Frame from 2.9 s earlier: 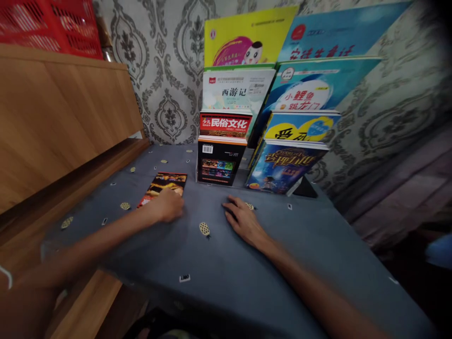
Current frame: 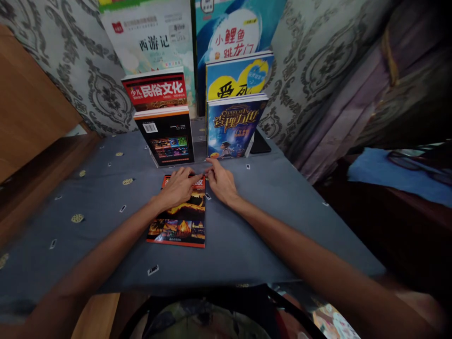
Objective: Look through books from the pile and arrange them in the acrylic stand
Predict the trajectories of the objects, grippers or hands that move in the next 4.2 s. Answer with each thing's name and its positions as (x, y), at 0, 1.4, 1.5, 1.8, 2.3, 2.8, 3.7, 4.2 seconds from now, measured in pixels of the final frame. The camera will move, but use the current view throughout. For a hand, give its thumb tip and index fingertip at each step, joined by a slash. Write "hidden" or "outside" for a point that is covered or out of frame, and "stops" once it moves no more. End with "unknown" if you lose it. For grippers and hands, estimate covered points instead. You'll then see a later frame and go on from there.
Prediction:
red and black paperback book (名胜典故): (181, 208) (180, 209) (179, 209) (180, 208) (178, 209) (179, 210) (160, 204) (161, 203)
left hand: (190, 185)/(203, 176) (158, 208)/(171, 196) (157, 201)/(166, 190) (161, 189)/(168, 181) (162, 191)/(168, 181) (162, 191)/(168, 184) (190, 212)/(183, 206) (186, 207)/(182, 206)
right hand: (210, 173)/(204, 159) (197, 183)/(192, 181) (194, 185)/(189, 184) (168, 212)/(161, 207) (170, 254)/(159, 252) (196, 223)/(189, 226) (199, 192)/(189, 190) (200, 191)/(188, 186)

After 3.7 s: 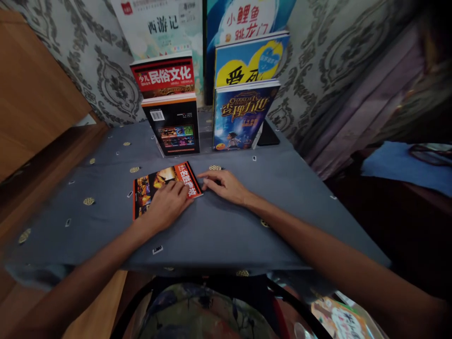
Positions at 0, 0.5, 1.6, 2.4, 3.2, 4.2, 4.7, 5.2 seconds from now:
left hand: (194, 199)/(188, 193) (191, 194)/(187, 194) (158, 182)/(161, 176) (154, 182)/(152, 174) (165, 204)/(165, 193) (169, 211)/(176, 205) (170, 212)/(180, 204) (187, 174)/(194, 167)
right hand: (204, 180)/(194, 178) (205, 179)/(193, 174) (199, 196)/(195, 198) (192, 188)/(187, 176) (189, 175)/(185, 164) (187, 196)/(175, 192) (179, 224)/(176, 221) (178, 231)/(184, 226)

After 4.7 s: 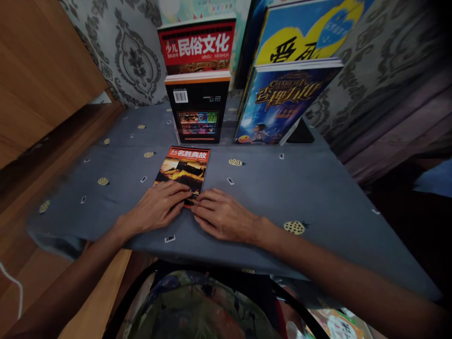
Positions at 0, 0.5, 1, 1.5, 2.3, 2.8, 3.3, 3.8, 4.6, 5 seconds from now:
red and black paperback book (名胜典故): (182, 175) (185, 176) (182, 176) (180, 179) (188, 167) (189, 164) (193, 147) (194, 146) (197, 108) (201, 104)
left hand: (184, 203)/(195, 196) (205, 164)/(211, 158) (175, 159)/(173, 154) (169, 157)/(172, 151) (171, 148)/(176, 145) (176, 159)/(180, 142) (178, 150)/(179, 128) (177, 153)/(180, 134) (174, 115)/(173, 103) (177, 108)/(177, 97)
right hand: (194, 217)/(190, 213) (193, 224)/(198, 219) (198, 201)/(188, 191) (192, 190)/(195, 167) (206, 172)/(208, 164) (209, 171)/(212, 166) (217, 158)/(215, 151) (220, 160)/(214, 156) (221, 113)/(218, 110) (226, 108)/(224, 109)

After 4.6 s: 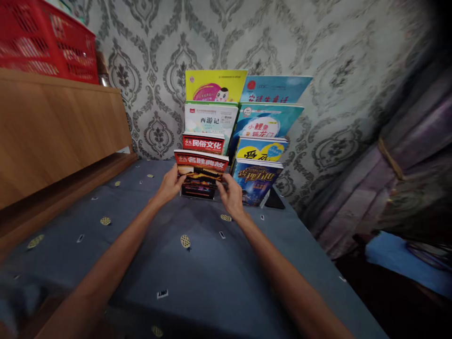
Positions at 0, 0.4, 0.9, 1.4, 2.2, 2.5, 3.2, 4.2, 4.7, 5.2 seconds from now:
left hand: (184, 176)/(185, 168) (187, 172)/(188, 166) (186, 173)/(185, 167) (184, 175)/(185, 167) (185, 177)/(185, 173) (185, 178)/(184, 176) (198, 167)/(203, 153) (187, 172)/(175, 155) (187, 176)/(186, 160) (189, 172)/(180, 153)
right hand: (217, 182)/(215, 179) (220, 179)/(219, 179) (218, 178)/(214, 175) (217, 179)/(213, 174) (217, 184)/(215, 185) (216, 186)/(214, 187) (216, 187)/(212, 186) (212, 178)/(219, 160) (211, 179)/(217, 163) unknown

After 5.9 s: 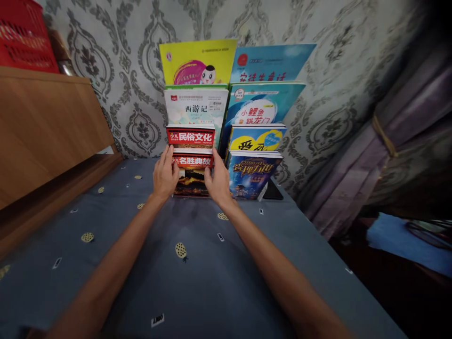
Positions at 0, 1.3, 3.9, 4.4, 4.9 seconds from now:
left hand: (175, 163)/(174, 144) (178, 173)/(177, 160) (174, 167)/(169, 149) (177, 168)/(173, 149) (178, 162)/(170, 139)
right hand: (208, 168)/(212, 144) (206, 177)/(214, 155) unknown

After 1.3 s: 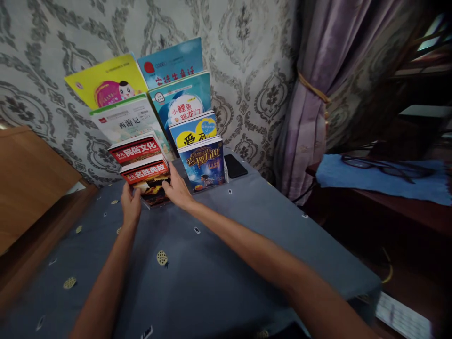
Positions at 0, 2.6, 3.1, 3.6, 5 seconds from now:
left hand: (140, 187)/(136, 176) (135, 183)/(124, 168) (138, 183)/(127, 167) (131, 178)/(114, 161) (152, 239)/(163, 231)

